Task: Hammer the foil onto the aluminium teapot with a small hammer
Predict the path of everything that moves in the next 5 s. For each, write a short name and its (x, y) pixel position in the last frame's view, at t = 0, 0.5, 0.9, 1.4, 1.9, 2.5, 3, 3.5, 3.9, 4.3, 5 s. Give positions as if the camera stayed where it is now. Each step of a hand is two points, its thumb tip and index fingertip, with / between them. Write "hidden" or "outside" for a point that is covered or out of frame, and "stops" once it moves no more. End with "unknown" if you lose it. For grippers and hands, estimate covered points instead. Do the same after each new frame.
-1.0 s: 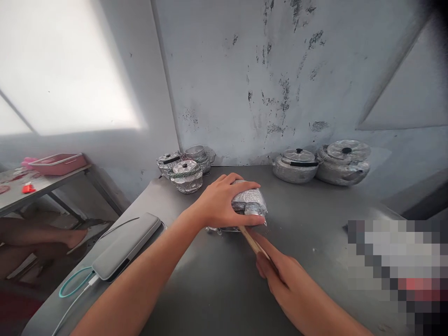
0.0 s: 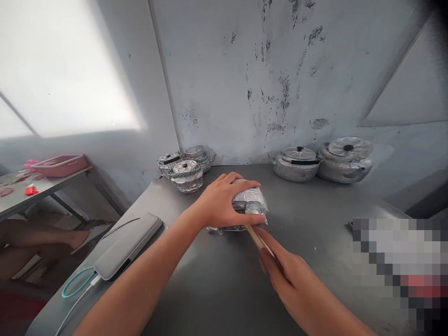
foil-covered aluminium teapot: (239, 206) (239, 206) (238, 206) (239, 206) (238, 206) (235, 201) (233, 200) (233, 198) (240, 186) (241, 185) (264, 213)
small wooden-handled hammer: (264, 250) (261, 251) (260, 251) (264, 251) (263, 250) (267, 244) (269, 242) (273, 239) (277, 235) (279, 225) (314, 217)
left hand: (265, 222)/(263, 187) (264, 221)/(263, 187) (264, 220)/(263, 187) (265, 221)/(263, 187) (264, 220)/(262, 186) (254, 206)/(253, 180) (244, 192)/(243, 174) (240, 184)/(238, 171) (231, 177)/(224, 155) (239, 199)/(224, 162) (256, 188)/(262, 204)
right hand: (261, 250)/(251, 225) (261, 253)/(249, 228) (260, 253)/(250, 227) (260, 251)/(250, 226) (260, 249)/(249, 226) (268, 250)/(251, 225) (271, 247)/(266, 255) (274, 242)/(269, 255) (277, 236)/(273, 246) (282, 230)/(276, 232) (282, 228)/(299, 214)

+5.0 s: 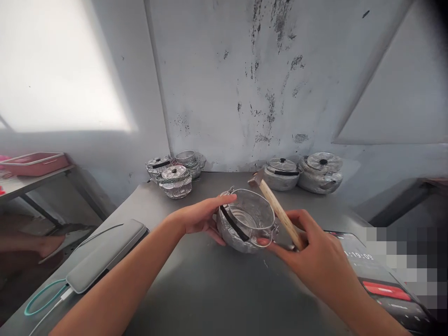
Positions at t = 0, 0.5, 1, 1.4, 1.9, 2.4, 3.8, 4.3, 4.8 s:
foil-covered aluminium teapot: (245, 221) (241, 226) (243, 224) (246, 215) (256, 211) (238, 218) (225, 215) (217, 206) (221, 208)
small wooden-handled hammer: (288, 226) (289, 229) (283, 233) (304, 237) (312, 241) (289, 233) (256, 271) (250, 262) (249, 261)
left hand: (238, 198)/(244, 212) (240, 218)/(240, 200) (247, 224)/(242, 197) (246, 226)/(240, 189) (247, 244)/(247, 176) (223, 236)/(234, 187) (230, 237)/(230, 196) (230, 218)/(227, 186) (237, 223)/(235, 189)
right hand: (261, 235)/(276, 222) (264, 232)/(270, 225) (261, 234)/(272, 246) (280, 209)/(280, 229) (286, 205)/(286, 228) (267, 224)/(268, 215) (238, 256)/(226, 244) (237, 257)/(228, 239) (241, 251)/(234, 233)

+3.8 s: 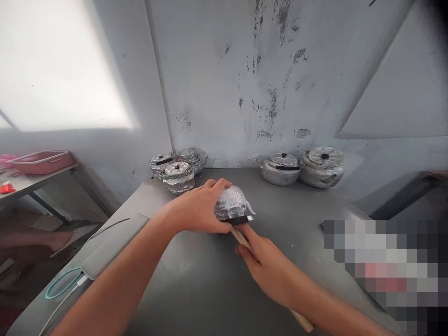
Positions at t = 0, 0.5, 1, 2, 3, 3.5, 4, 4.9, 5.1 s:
foil-covered aluminium teapot: (228, 207) (221, 199) stops
small wooden-handled hammer: (258, 259) (253, 252) (251, 251) (247, 246) (246, 245) (243, 244) stops
left hand: (234, 227)/(233, 189) (233, 210)/(229, 180) (240, 215)/(238, 183) (237, 214)/(234, 180) stops
right hand: (241, 245)/(229, 235) (240, 247)/(232, 231) (244, 242)/(237, 225) (242, 238)/(238, 223) (244, 243)/(237, 227) (242, 244)/(234, 243) unknown

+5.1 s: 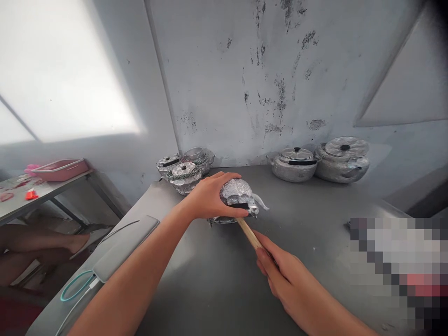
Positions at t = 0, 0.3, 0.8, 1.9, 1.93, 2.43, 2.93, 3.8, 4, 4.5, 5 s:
foil-covered aluminium teapot: (232, 200) (235, 198) (235, 198) (235, 199) (235, 199) (234, 198) (235, 199) (241, 199) stops
small wooden-handled hammer: (258, 245) (266, 243) (264, 243) (262, 242) (263, 242) (262, 243) (262, 244) (271, 253) (274, 255) (272, 255) hidden
left hand: (249, 215)/(244, 178) (250, 213)/(245, 175) (250, 215)/(246, 177) (252, 215)/(247, 177) (252, 215)/(246, 177) (252, 215)/(246, 177) (252, 215)/(246, 177) (263, 217)/(249, 180) (263, 217)/(254, 181) (260, 214)/(258, 179) (258, 214)/(257, 178)
right hand: (255, 246)/(245, 244) (261, 244)/(263, 263) (264, 242)/(267, 265) (261, 241)/(266, 263) stops

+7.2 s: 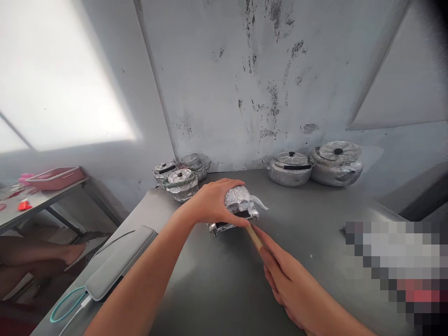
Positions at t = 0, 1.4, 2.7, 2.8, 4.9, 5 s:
foil-covered aluminium teapot: (233, 207) (234, 208) (232, 206) (232, 205) (241, 216) (228, 209)
small wooden-handled hammer: (265, 256) (264, 259) (263, 256) (262, 255) (299, 237) (299, 231)
left hand: (250, 225)/(247, 184) (251, 226)/(241, 185) (247, 224)/(244, 183) (247, 222)/(243, 182) (235, 179)/(236, 192) (234, 182)/(229, 187)
right hand: (259, 248)/(254, 230) (261, 251)/(249, 232) (257, 245)/(249, 230) (257, 247)/(248, 231) (276, 237)/(291, 252) (281, 233)/(298, 255)

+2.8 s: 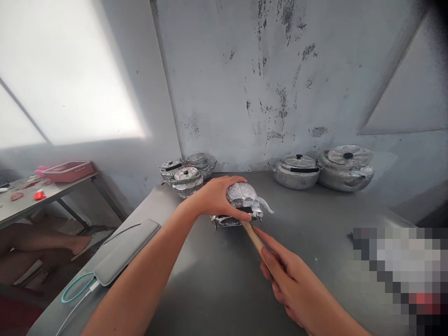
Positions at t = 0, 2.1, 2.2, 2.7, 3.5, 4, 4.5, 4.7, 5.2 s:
foil-covered aluminium teapot: (237, 203) (246, 215) (233, 207) (228, 200) (242, 207) stops
small wooden-handled hammer: (266, 254) (304, 236) (304, 230) (278, 241) (269, 252) stops
left hand: (252, 220)/(249, 182) (241, 177)/(241, 191) (240, 180)/(235, 186) (242, 198)/(238, 177) (263, 215)/(255, 184) stops
right hand: (261, 245)/(252, 231) (281, 234)/(296, 251) (286, 231)/(303, 254) (275, 246)/(295, 268) (267, 249)/(268, 270) (267, 245)/(266, 265) (269, 246)/(268, 267) (269, 244)/(268, 266) (269, 246)/(266, 262)

